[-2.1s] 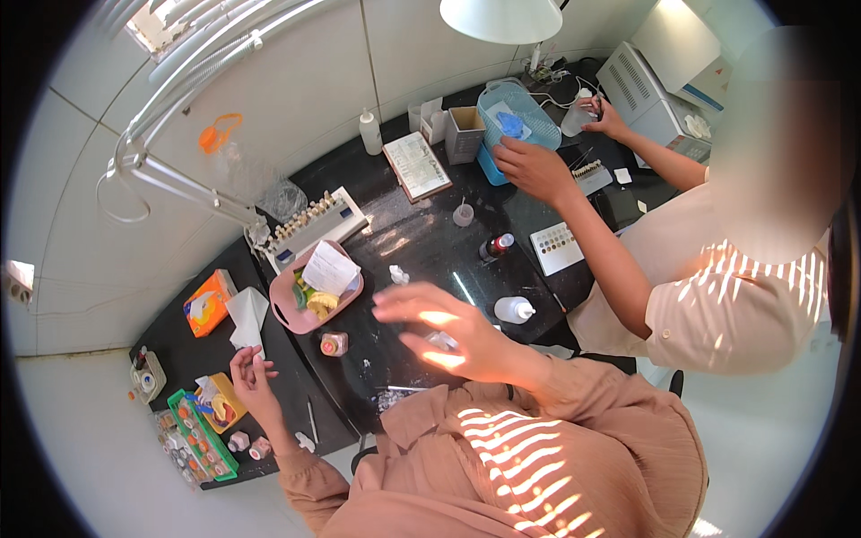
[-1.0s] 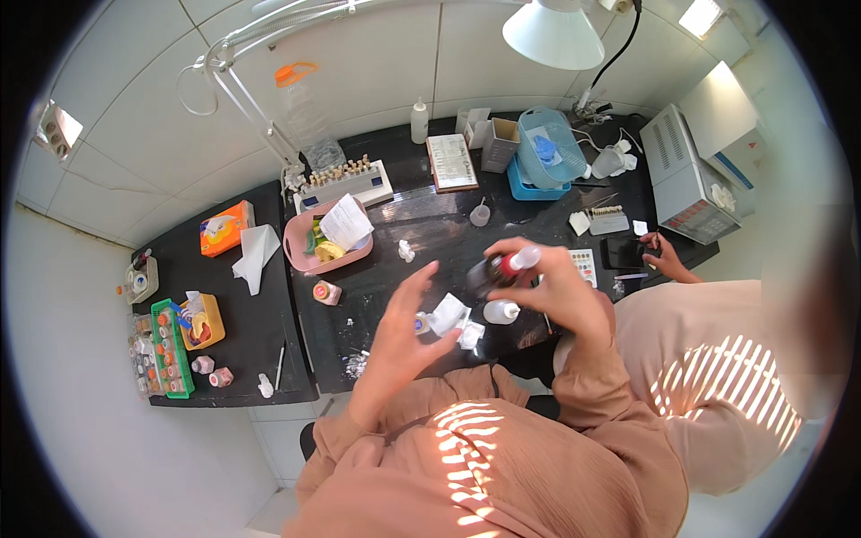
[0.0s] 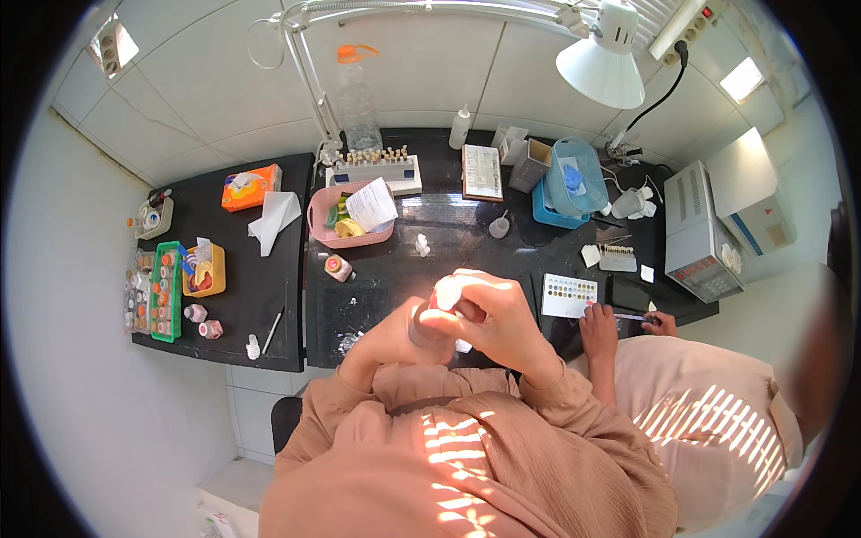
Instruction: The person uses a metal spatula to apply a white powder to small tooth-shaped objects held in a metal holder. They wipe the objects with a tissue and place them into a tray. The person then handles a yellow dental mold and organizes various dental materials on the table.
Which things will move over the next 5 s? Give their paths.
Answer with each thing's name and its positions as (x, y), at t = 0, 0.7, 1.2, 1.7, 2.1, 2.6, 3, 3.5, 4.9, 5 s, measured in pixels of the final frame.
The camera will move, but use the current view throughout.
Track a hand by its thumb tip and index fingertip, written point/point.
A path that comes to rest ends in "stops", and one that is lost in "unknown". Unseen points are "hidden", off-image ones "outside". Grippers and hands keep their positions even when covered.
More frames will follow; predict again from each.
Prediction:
dark bottle with red neck and white cap: (433, 317) (415, 267) (402, 291) (418, 323) (414, 308) (458, 254) (458, 279) (467, 267) hidden hidden
gray open cardboard box: (530, 165) (530, 165) (522, 156) (410, 262) (400, 258) (421, 287) (437, 297) (449, 272) (542, 133) (541, 137)
left hand: (445, 363)/(454, 342) (444, 275)/(422, 261) (440, 312)/(423, 288) (429, 337)/(428, 298) (433, 341)/(423, 290) (428, 325)/(450, 308) (452, 324)/(456, 299) (449, 308)/(464, 298) (393, 303)/(405, 292) (389, 306)/(402, 295)
right hand: (427, 328)/(438, 310) (456, 244)/(462, 219) (532, 177)/(532, 168) (424, 315)/(416, 276) (417, 331)/(416, 304) (449, 286)/(459, 260) (454, 311)/(448, 278) (469, 306)/(464, 268) (550, 150)/(554, 141) (553, 149)/(555, 138)

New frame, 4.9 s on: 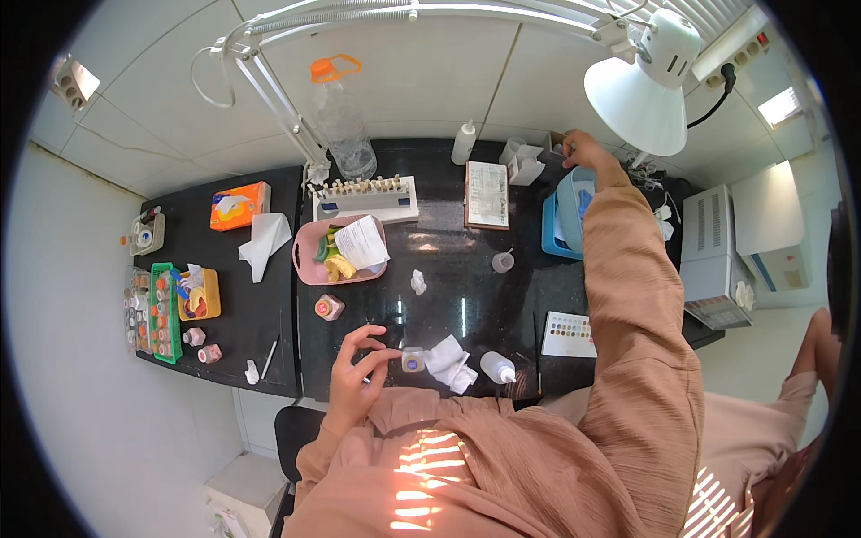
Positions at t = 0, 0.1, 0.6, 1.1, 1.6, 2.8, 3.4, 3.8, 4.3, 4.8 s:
small white carton with flaps: (525, 167) (525, 167) (525, 167) (525, 167) (515, 169) (521, 169) (518, 170) (520, 162) (428, 310) (405, 356)
left hand: (383, 362)/(395, 355) (380, 364)/(392, 357) (361, 378)/(372, 370) (358, 375)/(369, 367) (352, 381)/(361, 372) (349, 373)/(358, 365) (348, 373)/(357, 363) (359, 363)/(367, 354) (429, 313)/(411, 273) (407, 341)/(379, 311)
right hand: (563, 166)/(568, 156) (566, 166)/(568, 154) (555, 171)/(543, 138) (556, 169)/(545, 143) (530, 166)/(522, 154) (536, 167)/(525, 157) (531, 165)/(522, 158) (540, 163)/(528, 151) (472, 313)/(449, 290) (428, 363)/(432, 345)

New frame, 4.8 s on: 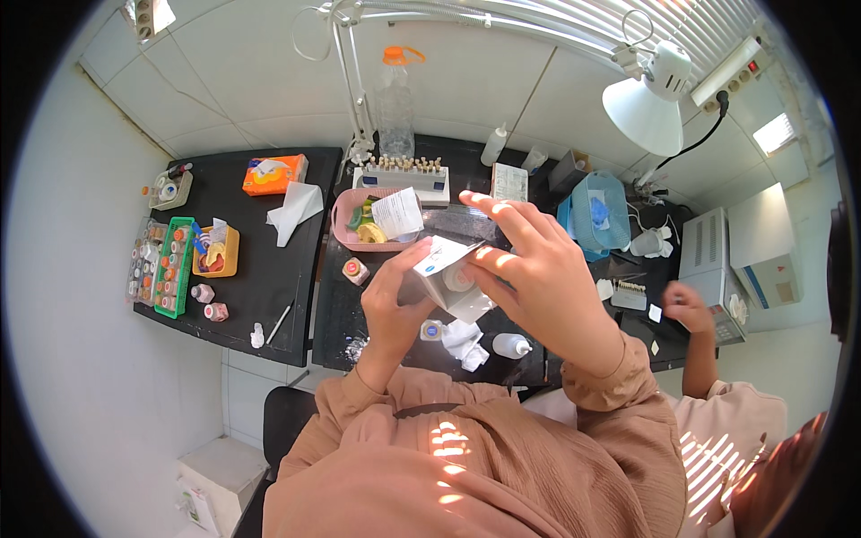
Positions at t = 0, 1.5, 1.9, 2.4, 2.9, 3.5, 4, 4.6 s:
small white carton with flaps: (453, 278) (153, 265) (165, 229) (170, 233) (164, 238) stops
pink powder jar with orange lid: (355, 272) (355, 272) (355, 272) (355, 272) (355, 272) (356, 270) (341, 280) (396, 285)
left hand: (443, 288)/(427, 248) (160, 271)/(150, 274) (175, 232)/(158, 225) (179, 238)/(167, 232) (203, 278)/(194, 266) (362, 285)/(351, 263) (351, 296)/(338, 281) (359, 324)/(353, 288)
right hand: (479, 277)/(484, 261) (221, 322)/(215, 301) (255, 324)/(254, 304) (273, 324)/(277, 305) (388, 330)/(398, 334) (400, 310)/(408, 308) (353, 294)/(361, 259) (387, 303)/(405, 273)

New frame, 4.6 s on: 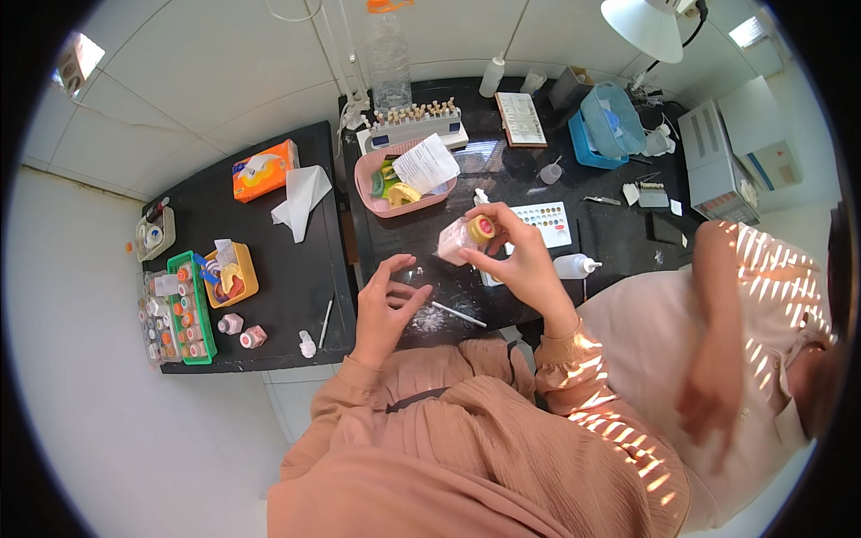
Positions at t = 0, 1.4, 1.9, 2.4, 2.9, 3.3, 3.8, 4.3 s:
pink powder jar with orange lid: (465, 238) (163, 358) (157, 269) (158, 275) (158, 283) hidden hidden hidden
white plastic squeeze bottle: (574, 266) (574, 266) (574, 266) (574, 266) (574, 266) (573, 265) (612, 227) (617, 222)
left hand: (430, 293)/(409, 258) (168, 350)/(162, 353) (165, 266)/(153, 271) (184, 281)/(170, 283) (161, 273)/(149, 264) (259, 321)/(242, 300) (542, 443)/(567, 432) (493, 385)/(492, 362)
right hand: (461, 260)/(470, 222) (330, 326)/(318, 305) (341, 319)/(334, 298) (369, 333)/(368, 308) (503, 305)/(514, 306) (557, 285)/(587, 261) (601, 229)/(618, 220) (604, 230)/(622, 229)

